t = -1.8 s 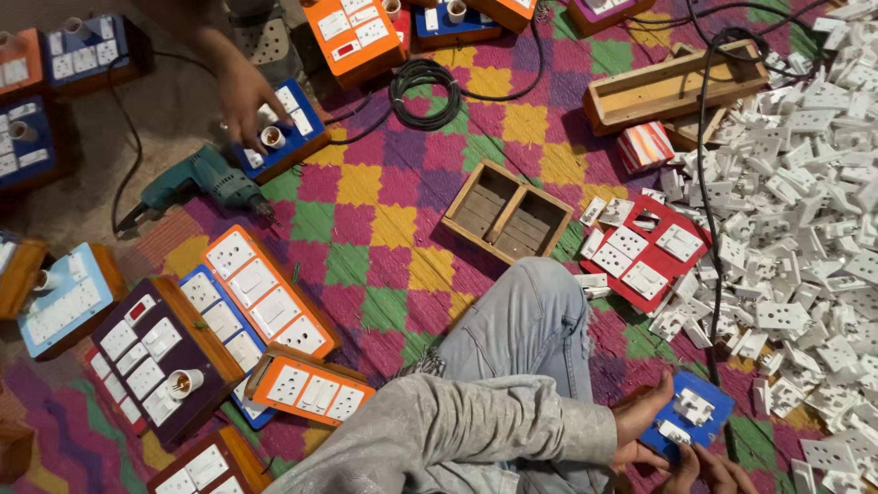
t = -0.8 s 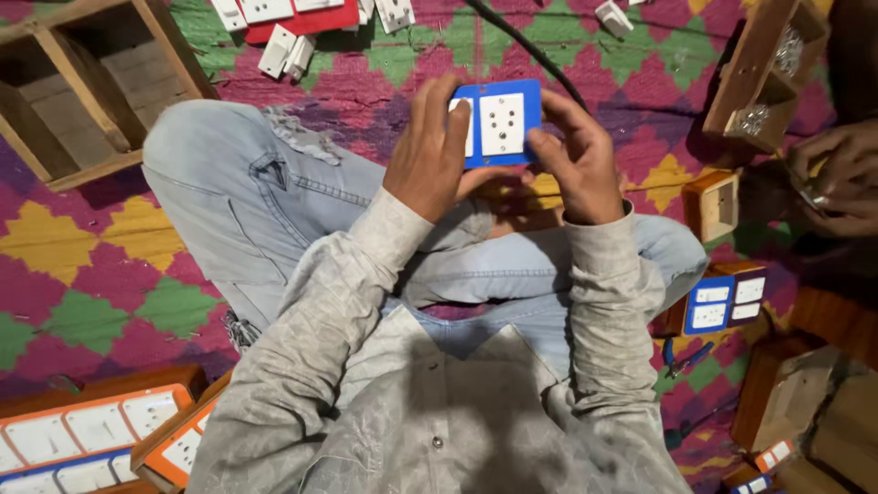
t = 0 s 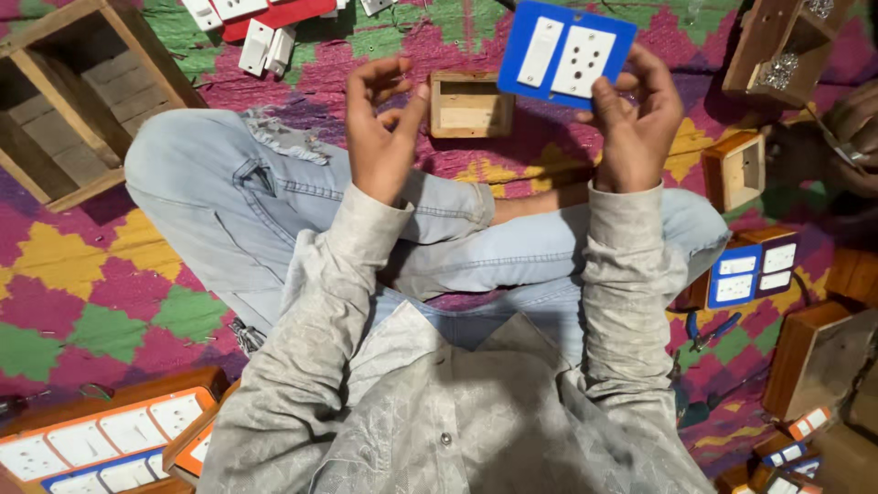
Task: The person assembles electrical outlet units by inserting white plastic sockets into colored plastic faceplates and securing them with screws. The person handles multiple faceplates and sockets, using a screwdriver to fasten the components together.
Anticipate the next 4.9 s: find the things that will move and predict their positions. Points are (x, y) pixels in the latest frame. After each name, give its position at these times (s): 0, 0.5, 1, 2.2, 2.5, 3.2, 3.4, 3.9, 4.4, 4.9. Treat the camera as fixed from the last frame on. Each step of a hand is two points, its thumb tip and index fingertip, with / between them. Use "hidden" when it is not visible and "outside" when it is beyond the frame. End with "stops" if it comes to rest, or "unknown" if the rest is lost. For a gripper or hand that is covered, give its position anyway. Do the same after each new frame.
dark blue faceplate with switch and socket: (565, 56) (479, 118) (474, 114) (487, 109) (491, 106) (495, 117) (495, 118) (484, 122) stops
small wooden box: (471, 106) (478, 87) hidden (474, 79) stops
left hand: (422, 96)/(394, 67) (436, 98)/(427, 87) (444, 98)/(425, 81) (442, 106)/(429, 75) (444, 107)/(424, 66) (439, 105)/(431, 63) (439, 107)/(440, 78) (450, 115)/(442, 96) (447, 115)/(443, 98) (437, 108)/(444, 98)
right hand: (599, 83)/(625, 48) (502, 126)/(525, 103) (498, 120)/(521, 109) (506, 116)/(535, 101) (521, 115)/(544, 96) (530, 126)/(555, 104) (530, 126)/(550, 104) (521, 129)/(539, 106) stops

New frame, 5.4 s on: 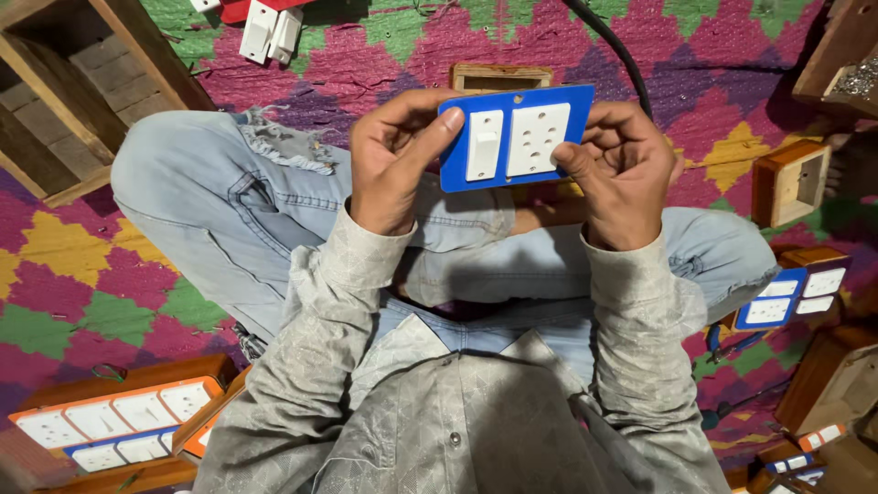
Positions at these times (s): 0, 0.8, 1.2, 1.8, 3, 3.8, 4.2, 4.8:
dark blue faceplate with switch and socket: (514, 139) (502, 153) (500, 144) (492, 95) (489, 95) (486, 93) (496, 95) (484, 109)
small wooden box: (501, 80) (501, 80) (501, 80) hidden (480, 140) (483, 132) (480, 134) (465, 142)
left hand: (452, 120)/(462, 101) (457, 142)/(467, 123) (457, 137)/(478, 119) (460, 84)/(475, 63) (485, 100)/(459, 63) (501, 108)/(437, 47) (464, 66)/(432, 27) (434, 50)/(422, 10)
right hand: (560, 146)/(582, 118) (556, 154)/(567, 129) (563, 164)/(575, 135) (527, 135)/(549, 68) (505, 102)/(545, 63) (496, 107)/(539, 56) (490, 115)/(552, 51) (484, 124)/(521, 82)

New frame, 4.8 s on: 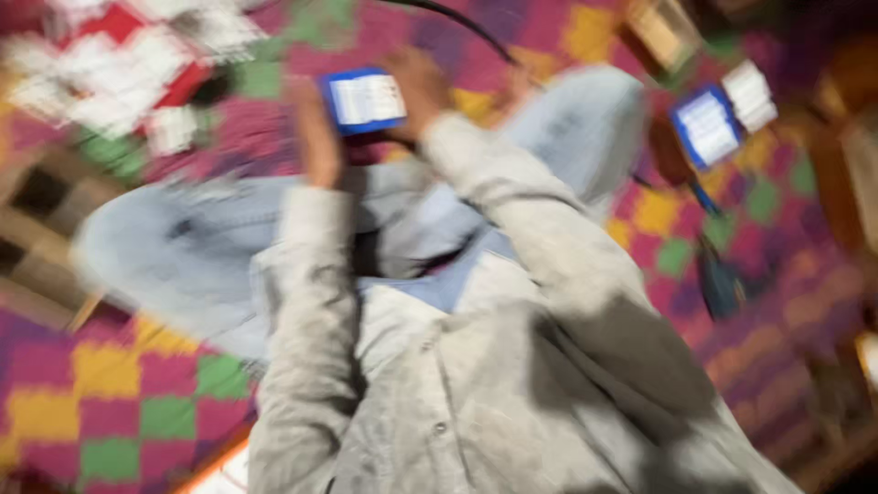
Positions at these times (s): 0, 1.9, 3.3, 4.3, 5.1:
dark blue faceplate with switch and socket: (364, 100) (789, 87) stops
small wooden box: (370, 134) (754, 80) stops
small wooden box: hidden hidden (701, 75) (330, 112) (336, 98)
light blue faceplate: hidden hidden hidden (377, 77) (357, 91)
left hand: (309, 81)/(298, 65) (277, 98)/(306, 105) (327, 89)/(333, 97) (311, 93)/(330, 93) (286, 90)/(332, 61)
right hand: (371, 111)/(371, 63) (806, 107)/(865, 75) (663, 64)/(713, 19) (389, 99)/(387, 80) (385, 77)/(382, 76)

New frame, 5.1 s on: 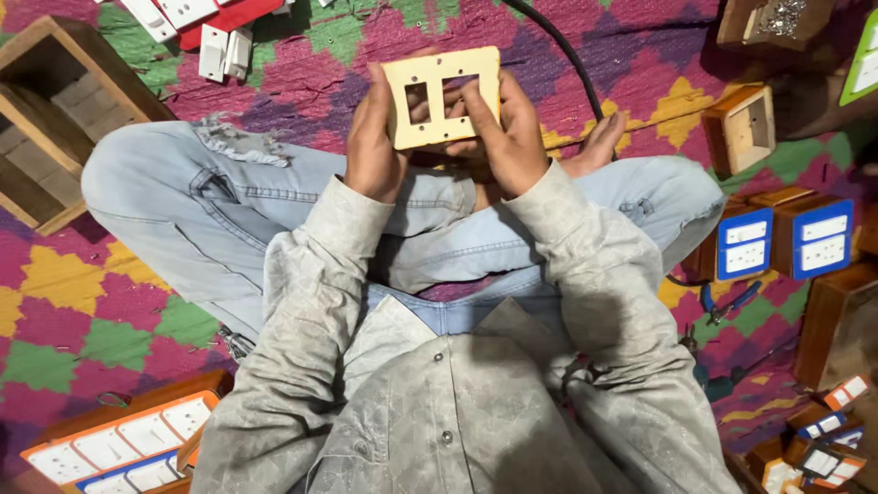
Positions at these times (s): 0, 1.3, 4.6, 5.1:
white socket: hidden hidden (406, 95) (429, 89)
left hand: (370, 72)/(428, 55) (356, 55)/(409, 61) (391, 86)/(381, 38) (431, 86)/(411, 41)
right hand: (476, 94)/(470, 88) outside outside (631, 1)/outside

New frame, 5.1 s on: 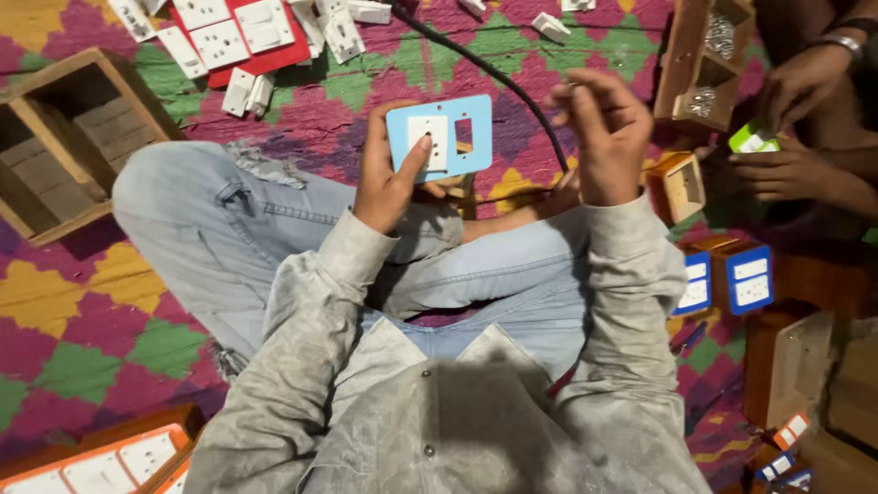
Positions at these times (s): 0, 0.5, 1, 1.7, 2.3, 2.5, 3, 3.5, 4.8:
light blue faceplate: (440, 139) (437, 142) (440, 144) (431, 143) (443, 162) (439, 171) (425, 146) (438, 151) (419, 139)
white socket: (427, 143) (425, 148) (428, 150) (411, 148) (430, 166) (430, 173) (432, 161) (433, 149) (417, 139)
small metal screw: hidden (503, 124) (516, 132) hidden hidden hidden hidden hidden (416, 132)
left hand: (428, 141)/(414, 106) (427, 147)/(413, 114) (430, 149)/(417, 115) (410, 155)/(389, 121) (428, 175)/(411, 144) (430, 174)/(409, 140) (431, 175)/(419, 139) (430, 160)/(419, 124) (418, 148)/(413, 112)
right hand: (581, 89)/(576, 75) (513, 127)/(508, 114) (530, 126)/(529, 131) (483, 138)/(481, 128) (451, 124)/(455, 113) (448, 136)/(452, 125) (432, 160)/(438, 152) (446, 153)/(453, 143) (426, 143)/(430, 134)

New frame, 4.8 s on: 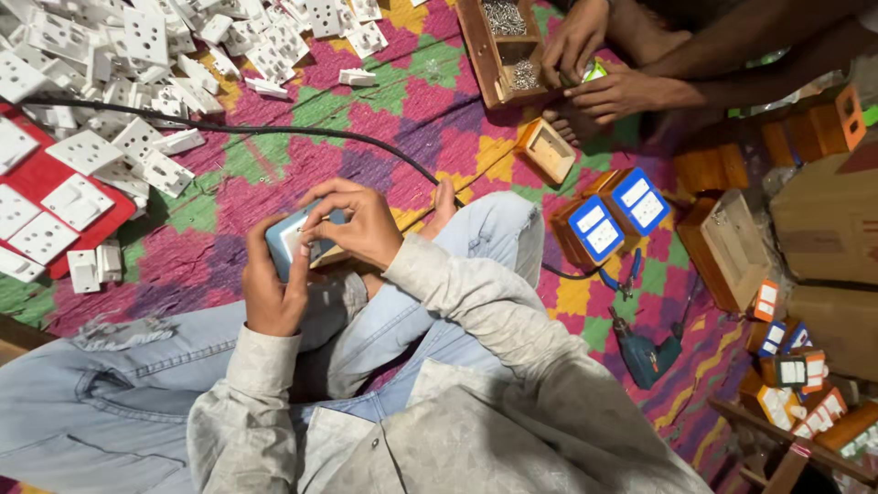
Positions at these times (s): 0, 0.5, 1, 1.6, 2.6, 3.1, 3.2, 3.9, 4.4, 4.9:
light blue faceplate: (302, 236) (300, 240) (305, 237) (310, 244) (308, 246) (310, 249) (310, 249) (309, 249) (313, 248) (342, 242)
white socket: (298, 239) (296, 241) (297, 244) (301, 250) (296, 254) (300, 256) (300, 257) (301, 256) (301, 255) (320, 250)
left hand: (302, 246)/(282, 218) (300, 243)/(278, 217) (300, 247)/(278, 223) (304, 250)/(283, 225) (301, 251)/(278, 227) (306, 253)/(282, 226) (305, 252)/(281, 226) (309, 252)/(279, 225) (309, 253)/(281, 226) (358, 280)/(282, 223)
right hand: (312, 234)/(311, 225) (307, 235)/(309, 224) (311, 238)/(305, 228) (308, 240)/(307, 231) (309, 245)/(310, 236) (308, 245)/(308, 234) (308, 244)/(309, 235) (310, 243)/(311, 233) (312, 246)/(313, 234) (336, 217)/(349, 190)

